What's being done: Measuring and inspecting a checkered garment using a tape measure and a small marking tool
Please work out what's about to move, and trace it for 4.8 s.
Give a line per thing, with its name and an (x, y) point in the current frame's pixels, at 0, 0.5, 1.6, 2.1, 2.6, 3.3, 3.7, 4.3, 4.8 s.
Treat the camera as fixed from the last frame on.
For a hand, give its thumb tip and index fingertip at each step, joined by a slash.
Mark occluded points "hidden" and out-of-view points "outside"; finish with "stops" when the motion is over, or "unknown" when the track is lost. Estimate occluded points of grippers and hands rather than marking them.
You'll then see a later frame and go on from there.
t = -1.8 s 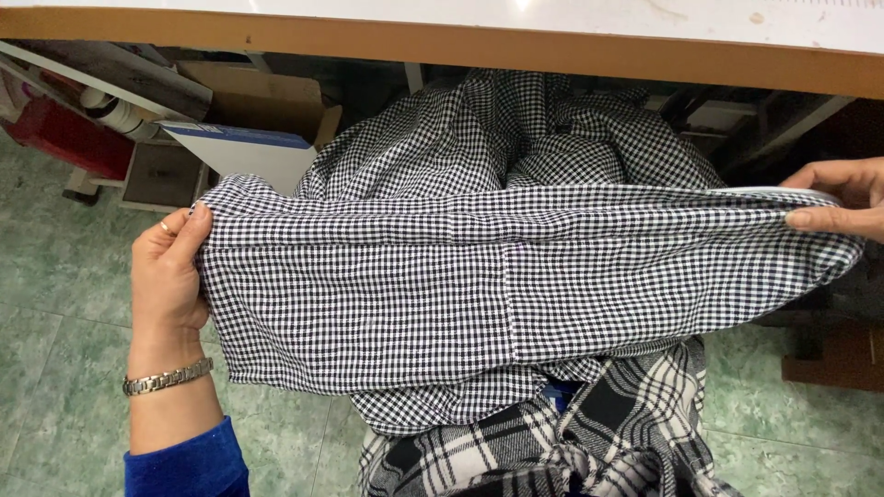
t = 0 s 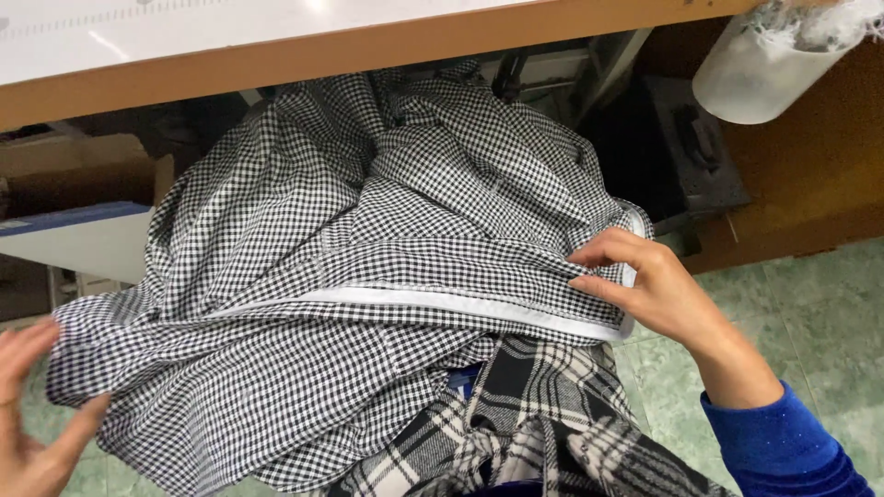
black-and-white checkered garment: (380, 269) (370, 276) (396, 277) (370, 247) (392, 275) (364, 278) (344, 276) stops
left hand: (111, 396)/(77, 331) (134, 410)/(139, 342) (186, 429)/(197, 365) outside outside (197, 388)/(219, 371) (203, 399)/(218, 388) (230, 325)/(214, 281) (171, 295)/(179, 341)
right hand: (574, 283)/(572, 264) (648, 194)/(643, 193) (705, 166)/(702, 168) unknown

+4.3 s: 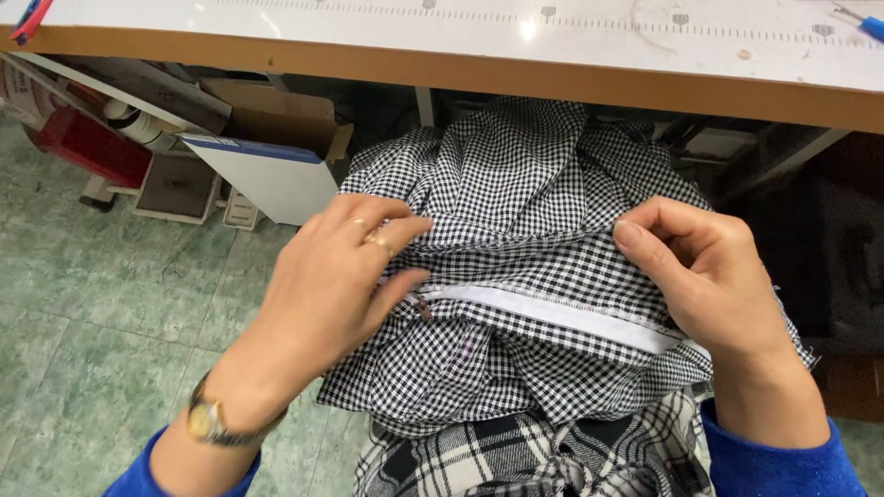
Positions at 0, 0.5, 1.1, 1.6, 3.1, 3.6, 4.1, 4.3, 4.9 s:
black-and-white checkered garment: (525, 262) (511, 265) (502, 265) (503, 260) (484, 249) (496, 244) stops
left hand: (417, 267)/(420, 228) (397, 227)/(385, 264) (373, 245)/(375, 251) (364, 217)/(368, 235) (409, 334)/(401, 314) (401, 275)/(401, 291) (414, 285)/(399, 290) (402, 275)/(422, 264) (450, 293)/(442, 304)
right hand: (617, 229)/(621, 255) (640, 282)/(637, 277) (705, 251)/(698, 259) (680, 257)/(669, 268) (471, 316)/(466, 290) (521, 258)/(518, 276) (518, 257)/(522, 283) (515, 259)/(518, 285) (504, 265)/(514, 294)

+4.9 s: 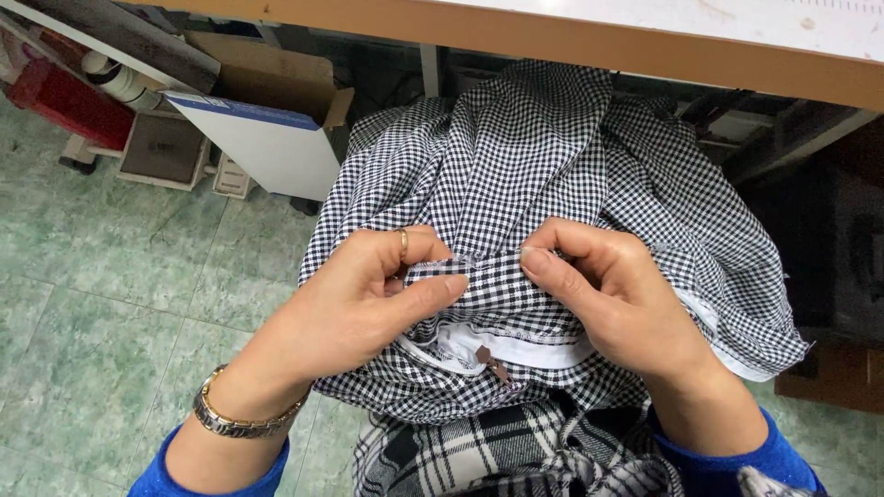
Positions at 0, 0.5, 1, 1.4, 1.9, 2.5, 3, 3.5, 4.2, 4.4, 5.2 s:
black-and-white checkered garment: (518, 235) (518, 235) (516, 235) (516, 234) (515, 235) (506, 210) (505, 224) (502, 215) (515, 217) (526, 210) (521, 246)
left hand: (462, 284)/(453, 296) (452, 295)/(449, 294) (423, 301)/(380, 298) (427, 288)/(426, 296) (434, 287)/(425, 297) (434, 269)/(432, 298) (430, 266)/(425, 296) (443, 284)/(445, 286) (476, 273)/(469, 290) (474, 287)/(474, 296) (415, 283)/(416, 281)
right hand: (524, 256)/(533, 288) (532, 255)/(538, 285) (543, 249)/(547, 277) (550, 242)/(557, 276) (547, 242)/(554, 277) (442, 295)/(457, 297) (488, 289)/(492, 270) (505, 280)/(515, 291) (532, 258)/(533, 261) (484, 287)/(493, 297) (529, 277)/(510, 239)

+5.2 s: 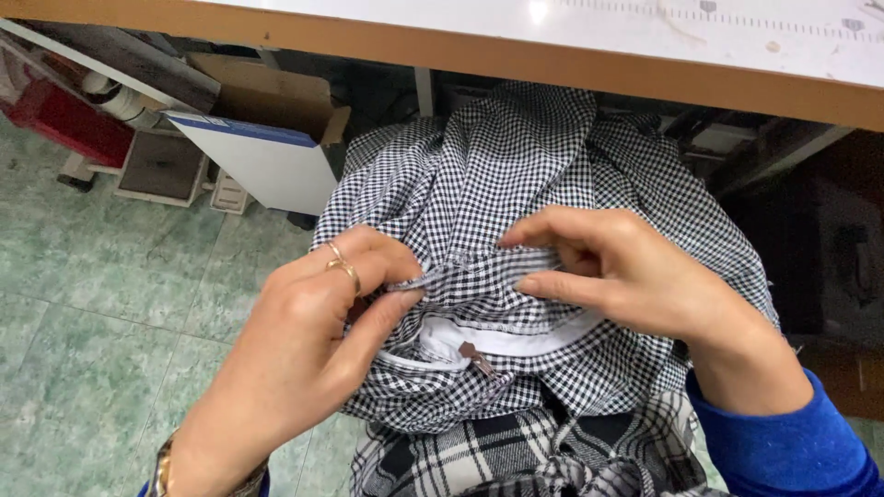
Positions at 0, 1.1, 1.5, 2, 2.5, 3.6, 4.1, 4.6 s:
black-and-white checkered garment: (514, 255) (491, 216) (504, 208) (499, 235) (518, 216) (503, 248) (497, 214) (496, 214)
left hand: (414, 291)/(415, 289) (439, 299)/(437, 315) (437, 307)/(437, 323) (424, 290)/(435, 316) (428, 309)/(429, 299) (434, 266)/(395, 309) (440, 271)/(423, 312) (438, 268)/(431, 307)
right hand: (522, 285)/(503, 249) (479, 281)/(483, 279) (467, 278)/(477, 284) (490, 285)/(495, 278) (476, 259)/(483, 265) (574, 239)/(577, 224) (470, 289)/(473, 283) (484, 271)/(483, 276)

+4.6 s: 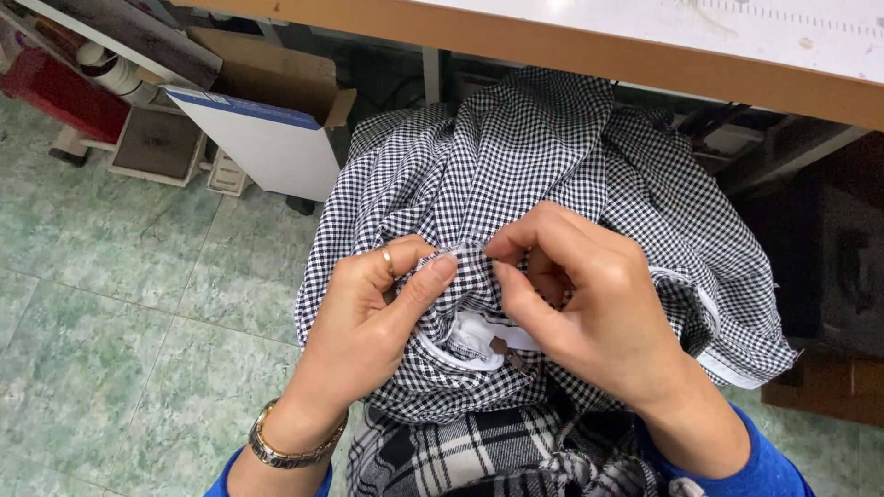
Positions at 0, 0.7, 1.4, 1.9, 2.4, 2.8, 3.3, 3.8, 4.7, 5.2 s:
black-and-white checkered garment: (514, 207) (521, 239) (552, 213) (523, 228) (540, 234) (547, 216) (545, 230) (543, 232) (516, 235) (520, 233)
blue-handled seam ripper: hidden outside outside outside outside (606, 267) (604, 270) (616, 269) (607, 211) (540, 282)
left hand: (450, 261)/(441, 301) (433, 265)/(406, 306) (450, 209)/(449, 215) (411, 241)/(411, 253) (423, 261)/(421, 268) (479, 276)/(468, 306) (483, 286)/(476, 295) (483, 293)/(481, 298) (471, 264)/(468, 299) (469, 262)/(466, 289)
right hand: (498, 266)/(498, 271) (544, 249)/(548, 256) outside outside outside (540, 288)/(521, 252) (535, 290)/(535, 272) (544, 285)/(541, 280) (603, 223)/(558, 197) (547, 288)/(517, 274)

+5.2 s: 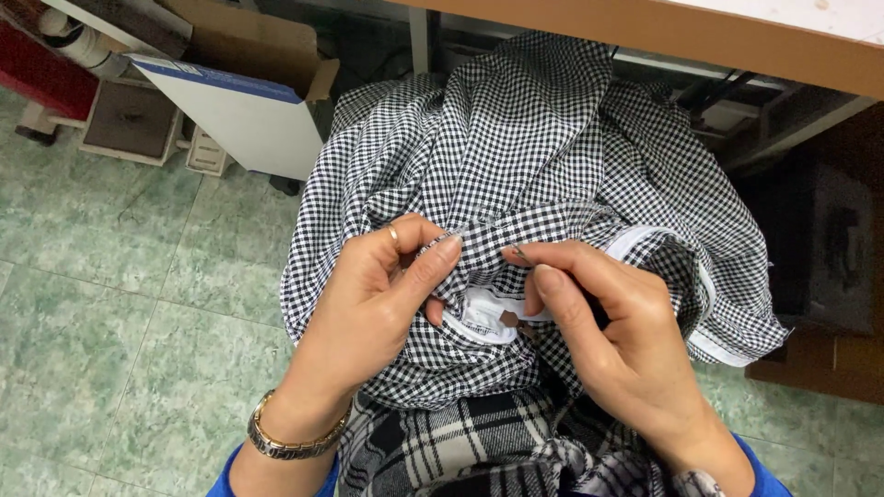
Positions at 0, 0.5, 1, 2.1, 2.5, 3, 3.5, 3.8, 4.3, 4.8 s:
blue-handled seam ripper: (533, 266) (555, 305) (557, 314) (549, 314) (549, 315) (549, 315) (548, 314) (548, 315) (543, 303) (486, 265)
left hand: (457, 245)/(454, 274) (456, 244)/(456, 272) (456, 243)/(459, 271) (454, 242)/(452, 272) (453, 241)/(454, 271) (453, 243)/(451, 272) (450, 243)/(448, 273) (451, 243)/(449, 273) (457, 258)/(465, 271) (466, 264)/(466, 276)
right hand: (541, 273)/(508, 258) (512, 292)/(502, 276) (507, 291)/(497, 278) (500, 289)/(495, 278) (500, 287)/(495, 278) (499, 288)/(496, 282) (497, 287)/(494, 278) (496, 287)/(493, 278) (500, 282)/(496, 269) (494, 268)/(490, 259)

